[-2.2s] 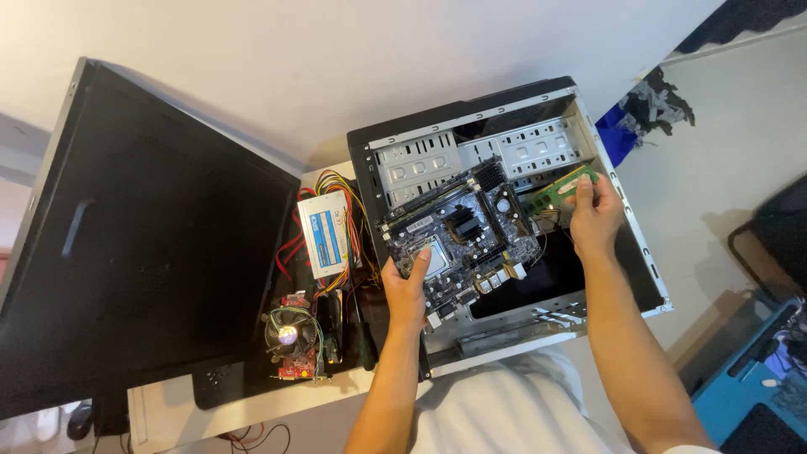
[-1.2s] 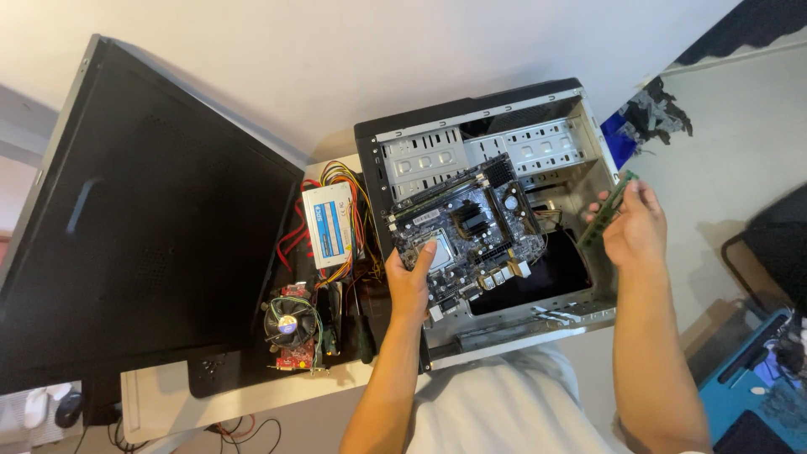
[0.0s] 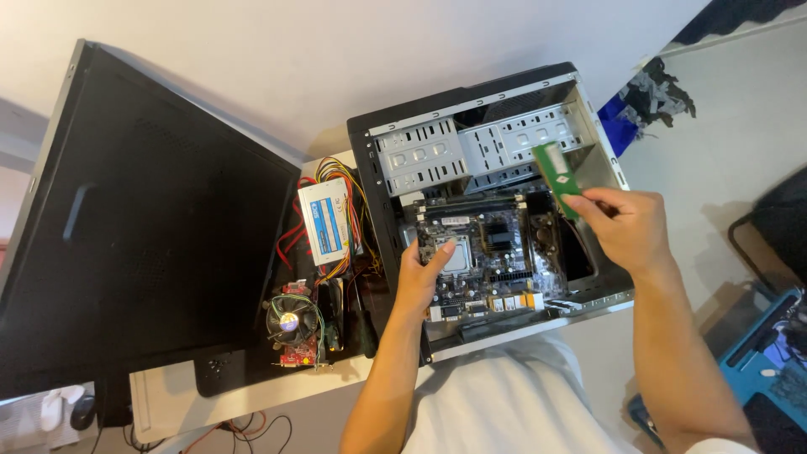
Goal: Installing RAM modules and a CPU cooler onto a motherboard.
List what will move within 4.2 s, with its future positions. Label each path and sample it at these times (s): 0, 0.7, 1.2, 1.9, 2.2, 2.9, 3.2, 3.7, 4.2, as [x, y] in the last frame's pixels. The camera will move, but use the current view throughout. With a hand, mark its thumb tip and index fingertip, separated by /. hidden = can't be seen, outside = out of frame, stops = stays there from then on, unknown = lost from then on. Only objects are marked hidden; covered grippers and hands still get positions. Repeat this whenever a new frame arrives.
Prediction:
green RAM stick: [559, 180] [473, 215] stops
right hand: [570, 201]/[577, 202] [494, 215]/[501, 212] stops

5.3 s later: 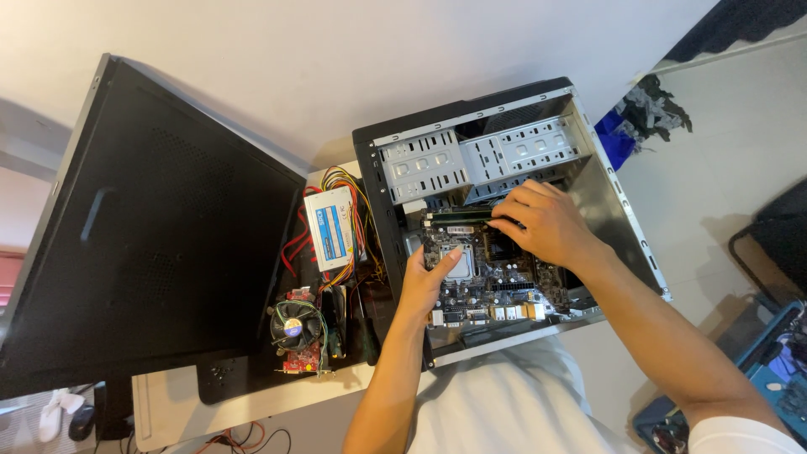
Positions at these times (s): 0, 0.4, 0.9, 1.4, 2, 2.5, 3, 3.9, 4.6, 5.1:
black motherboard: [493, 265] [493, 263] [494, 258] [492, 250] [485, 245] [488, 243] [487, 242] [487, 245] [492, 257] [508, 262]
green RAM stick: [473, 219] [474, 218] [474, 215] [467, 211] [459, 207] [462, 206] [460, 204] [460, 207] [474, 214] [492, 235]
left hand: [462, 249]/[457, 243] [462, 250]/[458, 245] [459, 248]/[455, 245] [452, 245]/[448, 240] [445, 243]/[440, 234] [446, 240]/[443, 235] [447, 241]/[444, 236] [446, 245]/[442, 237] [455, 251]/[449, 245] [461, 263]/[457, 254]
right hand: [493, 219]/[496, 218] [494, 218]/[501, 209] [592, 169]/[574, 183] [559, 201]/[570, 191] [555, 203]/[564, 177] [547, 203]/[555, 175] [546, 199]/[555, 177] [558, 197]/[559, 185] [561, 206]/[556, 197] [539, 228]/[554, 201]

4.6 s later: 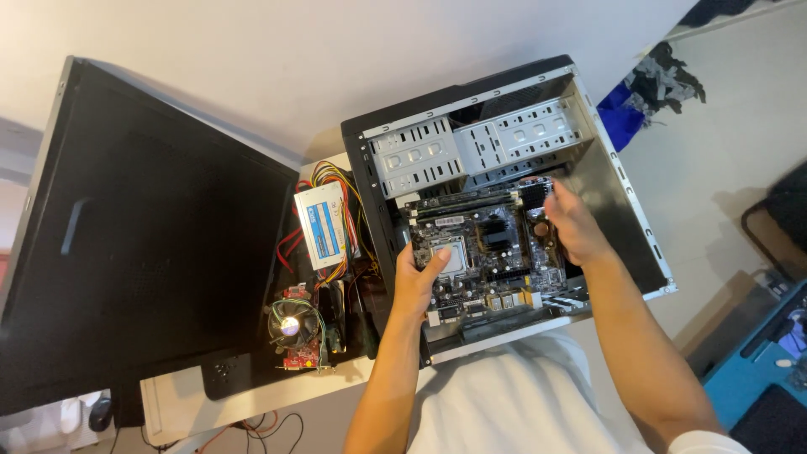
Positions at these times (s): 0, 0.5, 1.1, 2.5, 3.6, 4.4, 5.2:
black motherboard: [485, 252] [500, 259] [506, 272] [502, 268] [495, 273] stops
green RAM stick: [465, 208] [483, 232] [488, 236] [470, 226] [476, 231] stops
left hand: [445, 249]/[438, 243] [451, 262]/[448, 251] [443, 249]/[441, 231] [423, 232]/[420, 232] [412, 240]/[417, 247] [433, 244]/[437, 263] [417, 244]/[429, 265]
right hand: [557, 195]/[553, 184] [531, 224]/[547, 194] [532, 229]/[554, 216] [545, 231]/[542, 202] [532, 213]/[540, 212] [521, 224]/[553, 209] [529, 212]/[565, 205]

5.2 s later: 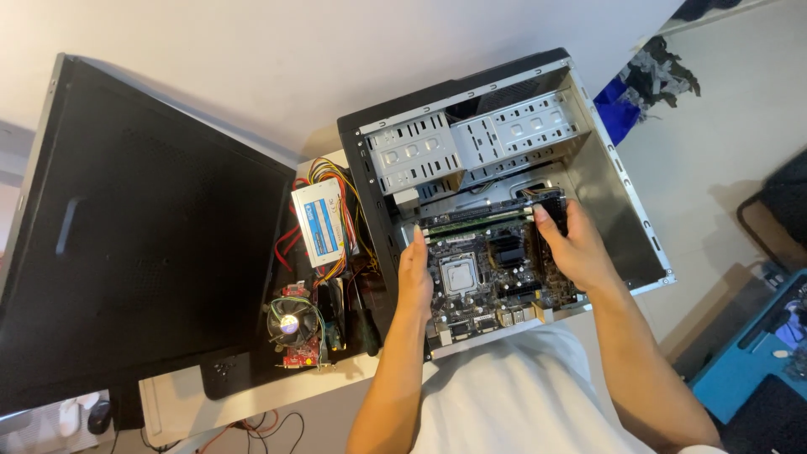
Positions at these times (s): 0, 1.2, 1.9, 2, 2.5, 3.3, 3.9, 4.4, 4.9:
black motherboard: [497, 266] [473, 210] [454, 227] [454, 232] [474, 260] [483, 245] [484, 234] stops
green RAM stick: [477, 224] [481, 159] [455, 178] [462, 187] [519, 231] [530, 221] [529, 212] stops
left hand: [416, 236]/[428, 257] [372, 239]/[409, 246] [369, 227]/[388, 225] [377, 240]/[378, 246] [409, 232]/[406, 238] [414, 213]/[422, 212] [432, 256]/[433, 237] stops
right hand: [529, 202]/[564, 195] [542, 217]/[534, 221] [544, 238]/[528, 237] [568, 213]/[524, 212] [550, 235]/[539, 230] [536, 226]/[519, 218] [536, 212]/[535, 199] [540, 217]/[538, 202] [547, 221]/[538, 205]

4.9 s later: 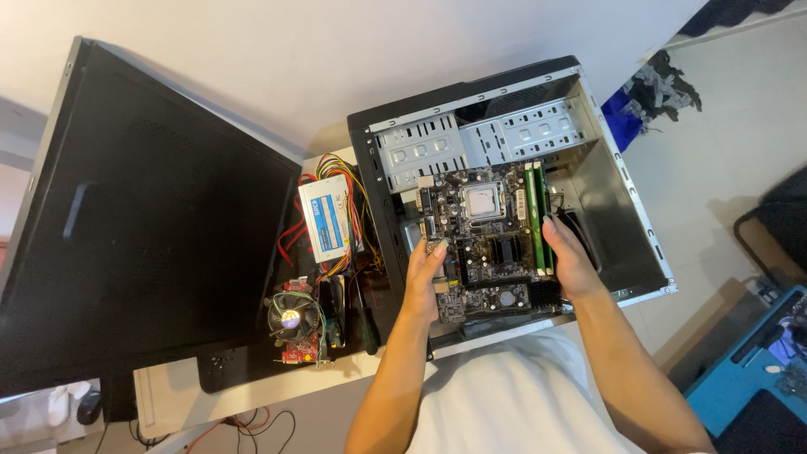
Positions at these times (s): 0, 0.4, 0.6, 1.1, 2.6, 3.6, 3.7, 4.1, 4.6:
black motherboard: [488, 240] [488, 239] [488, 239] [488, 239] [498, 202] [490, 207] [491, 204] [489, 206] [491, 226]
green RAM stick: [533, 219] [533, 219] [533, 219] [534, 219] [541, 184] [535, 188] [536, 186] [535, 189] [543, 207]
CPU cooler with black fan: [293, 317] [293, 317] [293, 317] [293, 317] [293, 317] [286, 316] [285, 313] [256, 308] [325, 232]
left hand: [435, 255]/[441, 238] [433, 257]/[438, 239] [433, 258]/[439, 240] [433, 258]/[436, 238] [269, 224]/[254, 211] [317, 320]/[259, 308] [316, 315]/[255, 306] [291, 303]/[218, 294] [363, 253]/[289, 189]
right hand: [553, 228]/[545, 213] [548, 225]/[544, 208] [546, 221]/[541, 205] [546, 221]/[535, 202] [543, 187]/[528, 186] [539, 198]/[535, 184] [545, 201]/[542, 185] [537, 199]/[525, 185] [543, 223]/[531, 202]

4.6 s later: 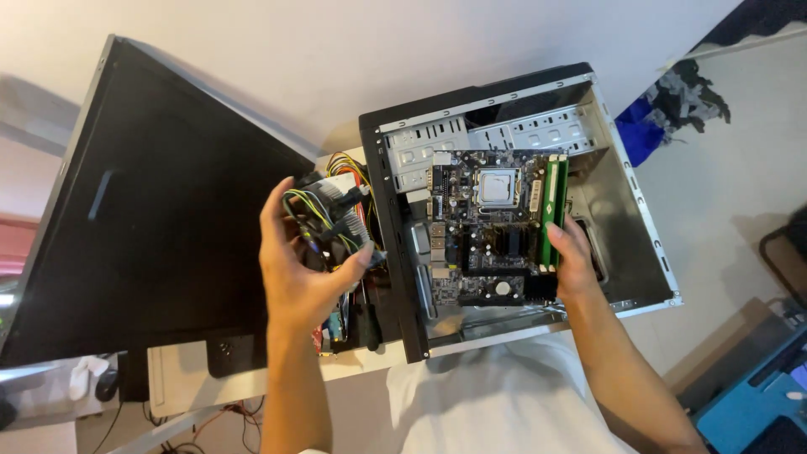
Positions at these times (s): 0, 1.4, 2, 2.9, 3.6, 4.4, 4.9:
black motherboard: [498, 228] [506, 244] [498, 243] [488, 248] [484, 248] stops
green RAM stick: [551, 212] [564, 228] [551, 230] [527, 246] [521, 244] stops
CPU cooler with black fan: [328, 224] [363, 257] [409, 247] [470, 228] stops
left hand: [364, 247]/[295, 181] [351, 275]/[361, 226] [453, 276]/[369, 192] [508, 240]/[437, 181] stops
right hand: [550, 227]/[540, 207] [556, 236]/[546, 211] [547, 242]/[545, 232] [512, 270]/[513, 239] [509, 267]/[510, 234] stops

